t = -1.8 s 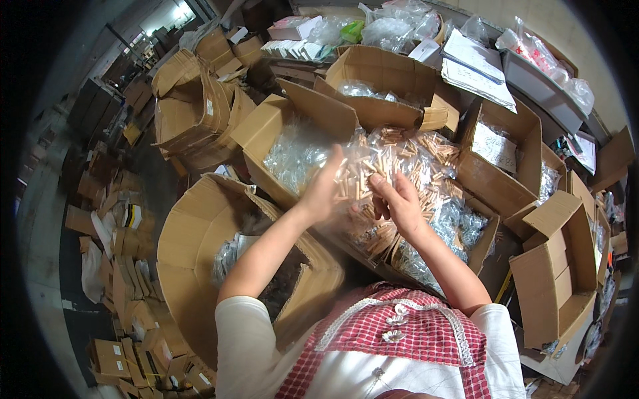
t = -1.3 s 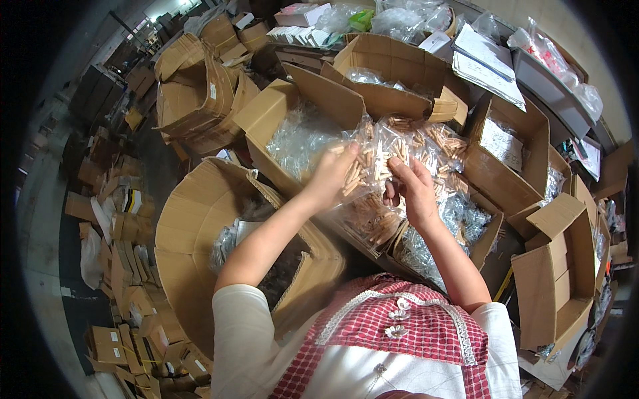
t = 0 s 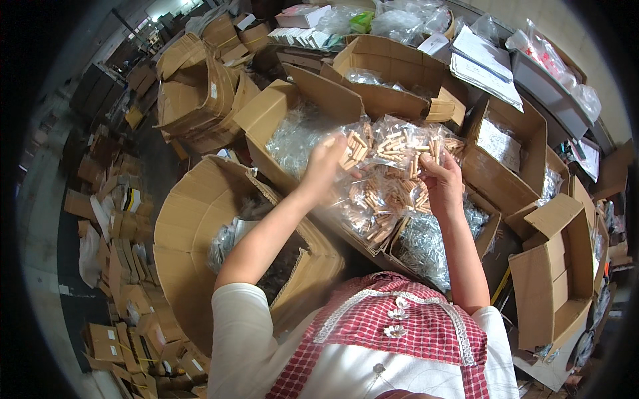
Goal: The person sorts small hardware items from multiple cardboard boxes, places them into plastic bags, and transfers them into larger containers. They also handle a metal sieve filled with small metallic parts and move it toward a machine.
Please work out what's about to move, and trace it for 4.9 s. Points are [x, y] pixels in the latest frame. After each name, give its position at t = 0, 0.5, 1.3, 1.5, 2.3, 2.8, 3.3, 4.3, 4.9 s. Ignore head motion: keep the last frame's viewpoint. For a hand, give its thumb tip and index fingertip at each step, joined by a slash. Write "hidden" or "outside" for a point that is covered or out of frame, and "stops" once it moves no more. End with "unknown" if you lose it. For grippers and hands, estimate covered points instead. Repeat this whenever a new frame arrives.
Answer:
clear bag of wooden dowels: [404, 150] [403, 157] [426, 172] [427, 172] [402, 185] [495, 254] [480, 308] [488, 288] [509, 291]
clear bag of wooden dowels: [353, 148] [382, 167] hidden hidden hidden hidden hidden hidden hidden
left hand: [344, 137]/[357, 140] [393, 141]/[391, 141] [339, 173]/[345, 164] [336, 167]/[343, 160] [326, 153]/[337, 144] [362, 157]/[366, 162] [483, 209]/[494, 215] [475, 263]/[480, 252] [499, 282]/[499, 279]
right hand: [424, 156]/[425, 148] [401, 158]/[402, 147] [428, 181]/[435, 166] [429, 182]/[435, 166] [407, 194]/[418, 170] [499, 256]/[501, 246] [484, 307]/[488, 299] [491, 292]/[500, 278] [505, 290]/[508, 278]

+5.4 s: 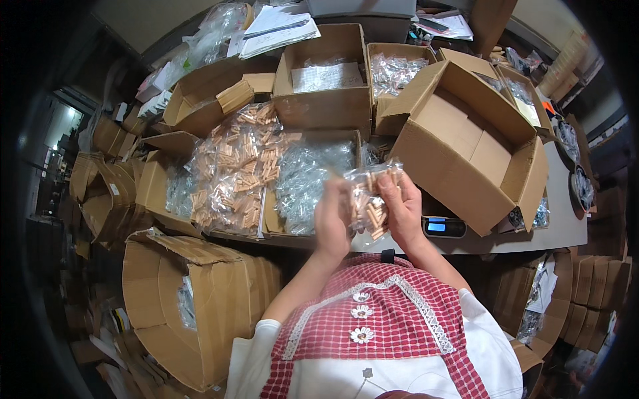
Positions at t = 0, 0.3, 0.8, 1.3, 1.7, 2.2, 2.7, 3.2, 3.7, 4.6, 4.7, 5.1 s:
clear bag of wooden dowels: [373, 199] [382, 195] [378, 195] [422, 189] [419, 197] [399, 204] [368, 199] [276, 147] hidden hidden hidden hidden
clear bag of wooden dowels: hidden hidden hidden [363, 208] [351, 208] [376, 210] [363, 203] [269, 153] hidden hidden hidden hidden
left hand: [326, 182]/[355, 182] [363, 204]/[375, 199] [367, 211]/[371, 197] [348, 210]/[343, 204] [343, 211]/[341, 199] [357, 206]/[364, 191] [372, 206]/[372, 190] [272, 155]/[280, 153] [209, 167]/[188, 172] [215, 172]/[198, 165] [214, 179]/[199, 170] [293, 267]/[288, 259]
right hand: [383, 179]/[372, 175] [399, 175]/[389, 178] [397, 174]/[386, 183] [432, 180]/[424, 167] [432, 189]/[431, 172] [406, 194]/[412, 176] [376, 193]/[379, 183] [363, 182]/[359, 179] [387, 203]/[393, 193] [384, 211]/[385, 201] [384, 211]/[384, 200] [377, 206]/[374, 195]

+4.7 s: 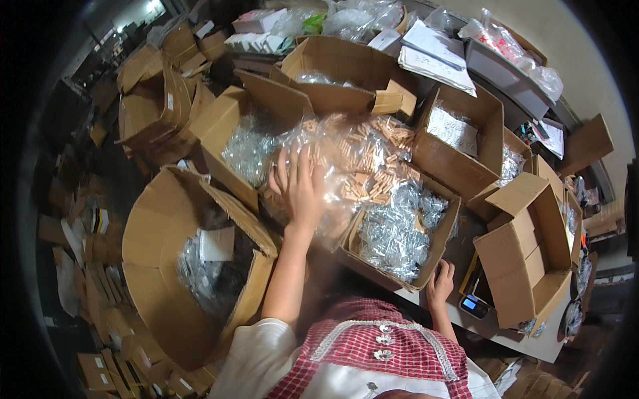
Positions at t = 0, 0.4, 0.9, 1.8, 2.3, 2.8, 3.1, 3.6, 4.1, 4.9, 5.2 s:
large torn cardboard box with yellow strap: [150, 95] [150, 95] [150, 95] [150, 95] [150, 95] [150, 95] [150, 95] [150, 95] [150, 95] [172, 109] [184, 114]
left hand: [318, 167]/[305, 148] [348, 289]/[349, 281] [368, 341]/[366, 340] outside outside/[109, 385] [115, 326]/[118, 323] [122, 302]/[122, 297] [115, 247]/[115, 244] [118, 204]/[122, 204] [130, 158]/[135, 154] [153, 120]/[158, 123]
right hand: [435, 270]/[440, 261] [431, 262]/[434, 252] [404, 309]/[398, 311] [223, 385]/[220, 387] [141, 346]/[136, 344] [126, 311]/[125, 307] [119, 286]/[119, 281] [117, 226]/[117, 225] [120, 180]/[123, 177] [117, 134]/[116, 128] [127, 106]/[132, 101]

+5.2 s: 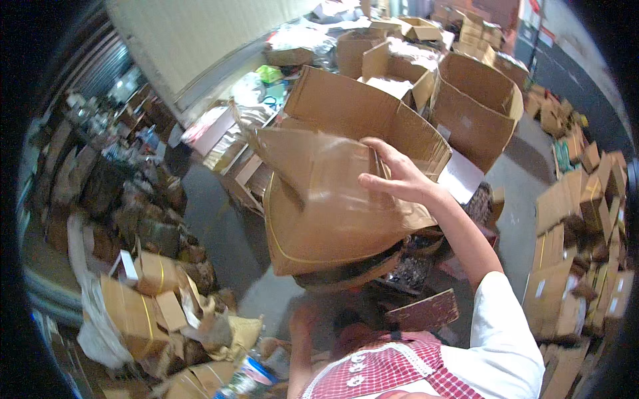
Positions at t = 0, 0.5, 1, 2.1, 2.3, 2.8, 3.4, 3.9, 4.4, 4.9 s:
large torn cardboard box with yellow strap: [344, 175] [345, 191] [326, 214] [325, 150] [329, 143] [453, 281] [473, 291] [446, 316] [411, 322] [411, 322]
left hand: [302, 308]/[308, 303] [275, 277]/[287, 275] [263, 282]/[274, 283] [262, 260]/[278, 256] [283, 267]/[294, 256] [382, 336]/[377, 328] [406, 325]/[398, 323] [351, 357]/[350, 353] [308, 342]/[307, 339] [241, 290]/[243, 289]
right hand: [361, 181]/[366, 142] [370, 231]/[401, 218] [366, 241]/[389, 217] [410, 103]/[410, 117] [544, 135]/[520, 117] unknown

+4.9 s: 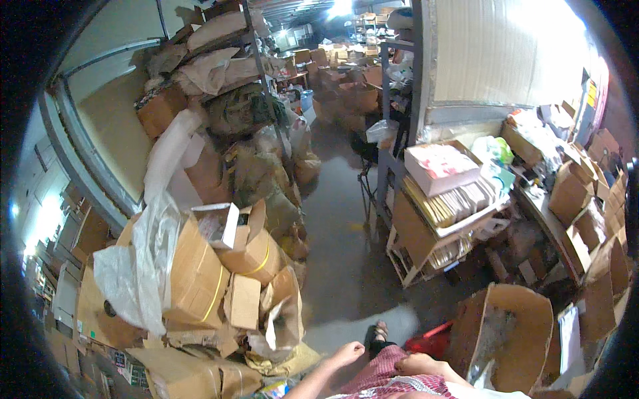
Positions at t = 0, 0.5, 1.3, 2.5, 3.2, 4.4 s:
left hand: [362, 350]/[360, 348] [320, 298]/[318, 300] [327, 125]/[327, 127] [332, 116]/[331, 118] [369, 111]/[367, 112] [411, 95]/[410, 98]
right hand: [396, 376]/[401, 373] [386, 239]/[394, 239] [353, 135]/[355, 136] [373, 140]/[374, 143] [399, 52]/[401, 53] [427, 52]/[427, 53]

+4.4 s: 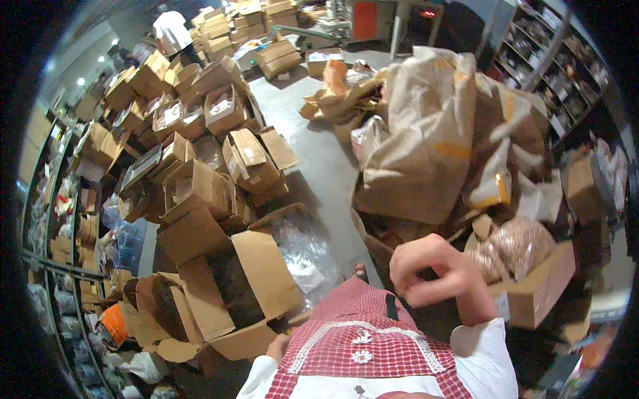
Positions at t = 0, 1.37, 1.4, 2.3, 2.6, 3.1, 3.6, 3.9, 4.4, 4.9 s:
round metal sieve: hidden [367, 82] [367, 82] [367, 82] [366, 81] [314, 40] [296, 63] [301, 69] [308, 56] [308, 56]
orange woven sack: [335, 77] [335, 77] [335, 77] [335, 77] [335, 77] [335, 77] [335, 77] [338, 83] [332, 72] [310, 80]
left hand: [297, 335]/[296, 336] [266, 158]/[267, 162] [263, 155]/[265, 159] [277, 79]/[274, 84] [284, 82]/[283, 85] [288, 56]/[290, 65] [277, 85]/[276, 86] [284, 90]/[284, 92] [288, 80]/[289, 81] [308, 73]/[306, 75]
right hand: [408, 295]/[405, 289] [311, 95]/[313, 99] [312, 93]/[313, 97] [360, 98]/[360, 111] [362, 101]/[363, 104] [299, 63]/[301, 66] [332, 81]/[332, 82] [349, 84]/[359, 85] [345, 75]/[347, 76] [288, 73]/[289, 76]

